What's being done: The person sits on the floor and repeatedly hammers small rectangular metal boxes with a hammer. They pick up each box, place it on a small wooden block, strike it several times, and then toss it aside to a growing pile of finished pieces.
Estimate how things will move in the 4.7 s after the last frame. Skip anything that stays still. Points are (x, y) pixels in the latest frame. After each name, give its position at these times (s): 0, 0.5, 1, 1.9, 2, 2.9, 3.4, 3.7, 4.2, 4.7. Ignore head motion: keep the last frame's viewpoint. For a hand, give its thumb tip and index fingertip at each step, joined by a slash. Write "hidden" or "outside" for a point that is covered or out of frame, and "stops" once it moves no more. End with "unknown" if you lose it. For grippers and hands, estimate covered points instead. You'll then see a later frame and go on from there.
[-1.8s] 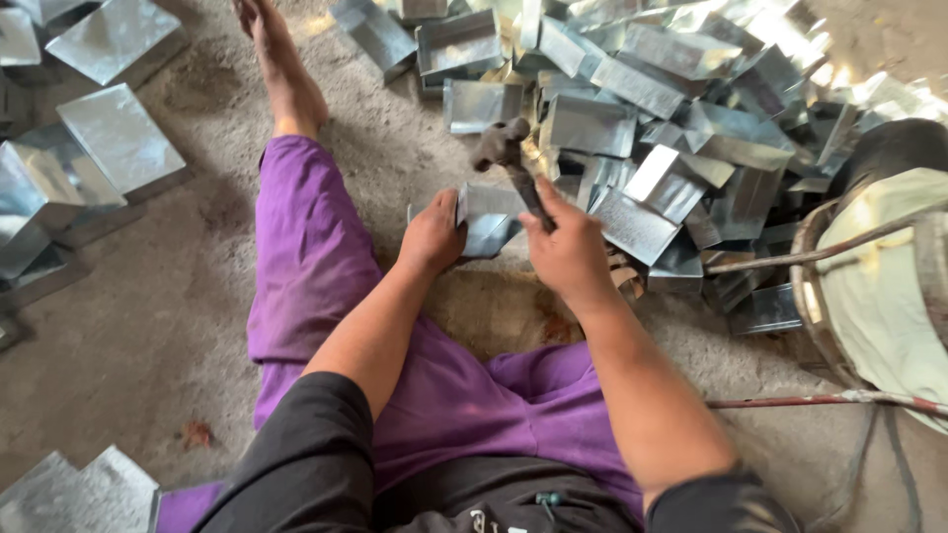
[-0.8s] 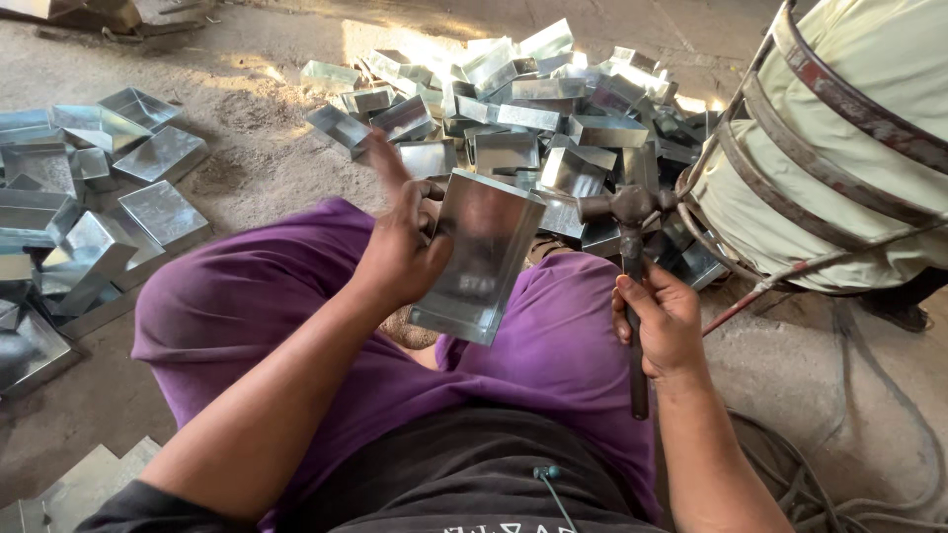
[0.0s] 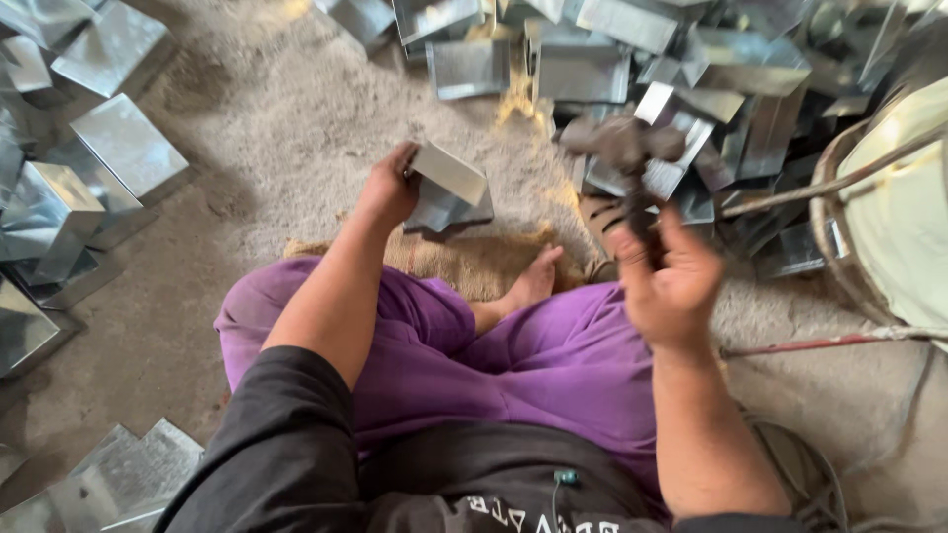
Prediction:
ball-peen hammer: (637, 195) (507, 173) (554, 163) (563, 170) (549, 198) (453, 191) (485, 205) (489, 222) (512, 224) (592, 124)
rectangular sheet-metal box: (447, 190) (431, 183) (450, 179) (451, 208) (432, 208) (409, 147) (401, 160) (403, 178) (430, 161) (452, 164)
left hand: (416, 174)/(419, 147) (411, 167)/(417, 149) (418, 174)/(408, 147) (436, 178)/(437, 170) (433, 174)/(446, 168) (372, 152)/(372, 148) (376, 180)/(366, 169) (386, 203)/(380, 206) (399, 151)/(387, 129) (420, 156)/(416, 133)
right hand: (617, 235)/(629, 198) (518, 193)/(525, 176) (550, 188)/(553, 181) (548, 189)/(544, 188) (539, 205)/(536, 204) (463, 212)/(467, 189) (487, 233)/(494, 220) (489, 251)/(498, 241) (517, 261)/(515, 261) (575, 208)/(578, 195)

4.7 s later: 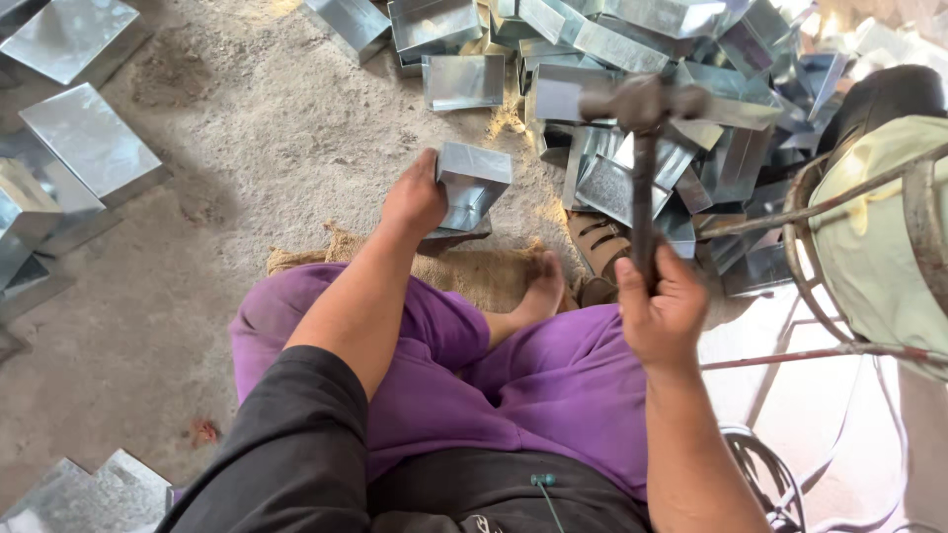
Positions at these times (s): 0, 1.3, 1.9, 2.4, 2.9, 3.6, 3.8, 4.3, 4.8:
ball-peen hammer: (643, 178) (544, 204) (506, 229) (774, 210) (531, 213) (498, 245) (499, 243) (509, 255) (709, 373)
rectangular sheet-metal box: (470, 187) (417, 207) (423, 199) (393, 216) (398, 209) (410, 189) (410, 189) (426, 191) (516, 346)
left hand: (437, 177)/(434, 152) (422, 188)/(419, 170) (424, 247)/(420, 158) (415, 199)/(363, 168) (423, 220)/(384, 157) (417, 235)/(398, 151) (418, 235)/(399, 151) (425, 211)/(414, 137) (519, 375)/(517, 322)
right hand: (617, 263)/(620, 249) (544, 261)/(549, 245) (529, 278)/(536, 252) (647, 261)/(666, 242) (532, 265)/(536, 257) (500, 278)/(502, 282) (499, 279)/(501, 283) (506, 278)/(507, 283) (660, 379)/(665, 388)

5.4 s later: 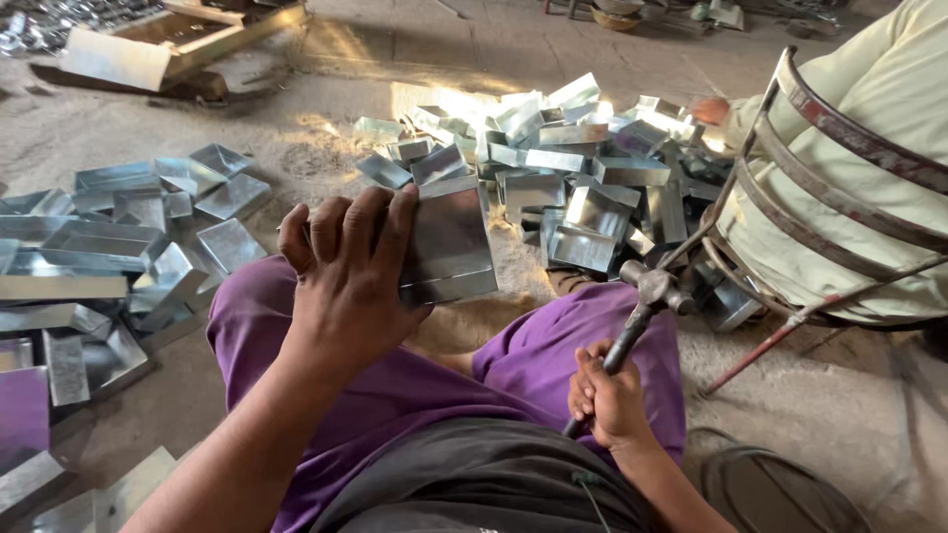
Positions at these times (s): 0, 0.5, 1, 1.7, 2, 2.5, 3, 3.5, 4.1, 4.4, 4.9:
ball-peen hammer: (628, 335) (644, 370) (645, 372) (530, 315) (518, 302) (560, 213) (488, 224) (523, 245) (460, 270) (481, 242) (482, 246)
rectangular sheet-metal box: (427, 244) (441, 276) (423, 262) (408, 288) (418, 278) (422, 251) (421, 250) (388, 286) (395, 281) (402, 270) (410, 272)
left hand: (423, 284)/(412, 193) (433, 322)/(421, 224) (435, 311)/(400, 207) (422, 290)/(407, 243) (425, 285)/(408, 238) (426, 281)/(403, 228) (418, 274)/(404, 229) (400, 267)/(373, 264) (403, 283)/(389, 250) (411, 289)/(404, 248) (401, 283)/(408, 239)
right hand: (583, 353)/(591, 360) (601, 390)/(597, 403) (604, 380)/(597, 399) (514, 330)/(513, 331) (504, 311)/(503, 318) (527, 219)/(526, 218) (485, 240)/(484, 252) (509, 252)/(494, 257) (460, 269)/(464, 293) (482, 247)/(480, 270) (484, 250)/(481, 273)

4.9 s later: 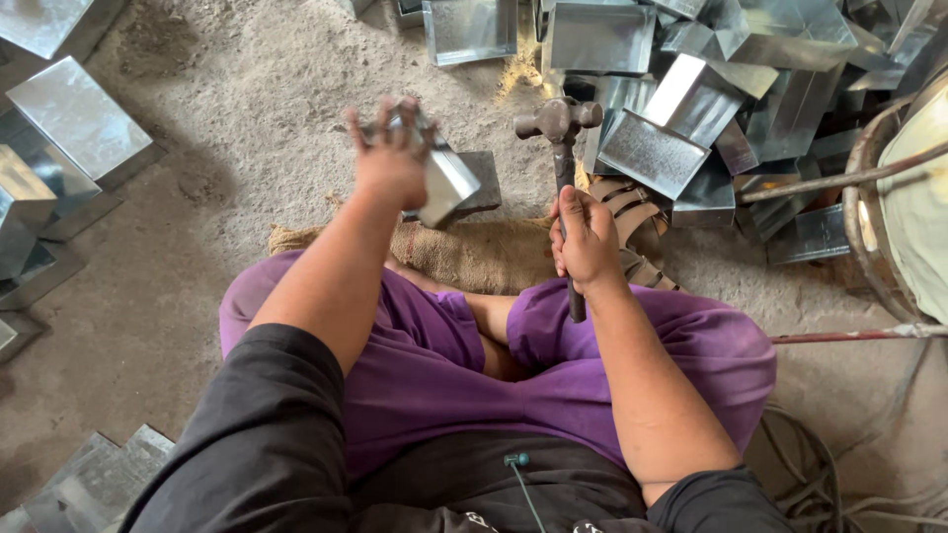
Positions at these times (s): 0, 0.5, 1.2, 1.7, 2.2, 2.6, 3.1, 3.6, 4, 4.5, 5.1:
ball-peen hammer: (564, 175) (579, 173) (471, 204) (503, 223) (495, 232) (496, 226) (502, 233) (531, 215) (531, 194) (516, 199) (533, 181)
rectangular sheet-metal box: (431, 175) (431, 145) (436, 137) (436, 133) (448, 156) (580, 29) (589, 32) stops
rectangular sheet-metal box: hidden hidden hidden hidden hidden hidden hidden (281, 443) (281, 443) (228, 446) (374, 140)
left hand: (418, 196)/(428, 115) (392, 135)/(393, 132) (397, 129)/(397, 128) (400, 125)/(395, 124) (421, 140)/(416, 134) (558, 13)/(564, 33) (528, 199)/(516, 166) (246, 332)/(183, 324) (218, 361)/(161, 361) (248, 389)/(224, 401) (415, 159)/(432, 154)
right hand: (570, 188)/(555, 218) (577, 206)/(556, 224) (480, 225)/(492, 238) (503, 243)/(513, 243) (492, 258)/(498, 237) (495, 264)/(508, 253) (504, 270)/(513, 246) (519, 259)/(531, 217) (521, 234)/(533, 190) (508, 232)/(518, 205) (516, 203)/(522, 212)

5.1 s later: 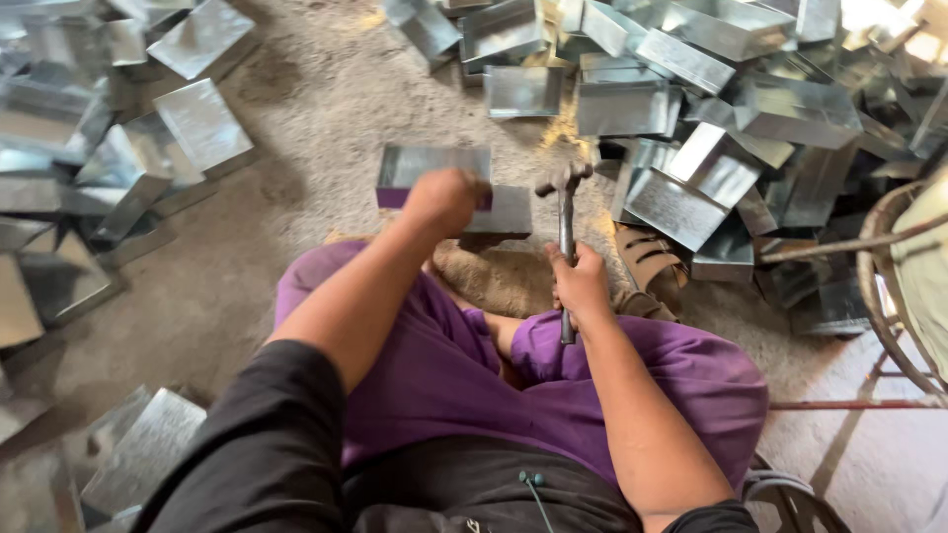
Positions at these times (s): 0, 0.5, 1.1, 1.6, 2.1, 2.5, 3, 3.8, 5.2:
ball-peen hammer: (566, 230) (655, 225) (543, 231) (707, 205) (550, 216) (646, 187) (562, 214) (605, 235) (625, 116)
rectangular sheet-metal box: (430, 176) (462, 196) (468, 193) (451, 206) (451, 210) (479, 169) (498, 158) (464, 215) (522, 197)
left hand: (463, 197)/(478, 195) (469, 245)/(461, 153) (466, 245)/(468, 155) (469, 202)/(439, 168) (474, 210)/(441, 155) (483, 219)/(458, 129) (493, 215)/(462, 128) (480, 216)/(457, 164) (487, 195)/(491, 169)
right hand: (548, 247)/(552, 256) (606, 263)/(614, 245) (542, 264)/(549, 262) (650, 260)/(643, 245) (553, 253)/(554, 261) (648, 243)/(629, 259) (579, 245)/(574, 247) (598, 256)/(590, 270) (581, 197)/(584, 177)

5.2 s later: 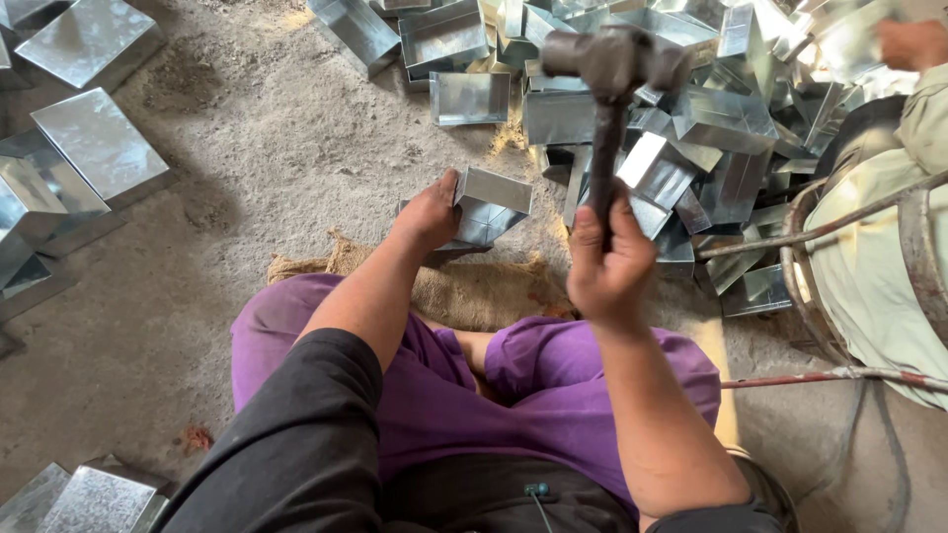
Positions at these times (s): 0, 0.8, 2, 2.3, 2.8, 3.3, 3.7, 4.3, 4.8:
ball-peen hammer: (606, 136) (570, 247) (552, 277) (564, 269) (543, 235) (862, 191) (516, 182) (568, 215) (569, 221)
rectangular sheet-metal box: (487, 207) (471, 218) (437, 214) (436, 219) (432, 221) (486, 211) (482, 216) (433, 210) (427, 213)
left hand: (453, 207)/(453, 180) (448, 207)/(434, 177) (443, 208)/(442, 182) (454, 207)/(452, 194) (450, 210)/(447, 198) (457, 200)/(458, 184) (455, 199)/(457, 187) (441, 196)/(454, 187) (420, 200)/(417, 170)
right hand: (567, 216)/(566, 195) (562, 283)/(558, 289) (547, 305)/(546, 313) (560, 301)/(559, 309) (538, 263)/(545, 254) (729, 253)/(743, 210) (526, 234)/(535, 212) (565, 252)/(560, 248) (562, 256)/(560, 259)

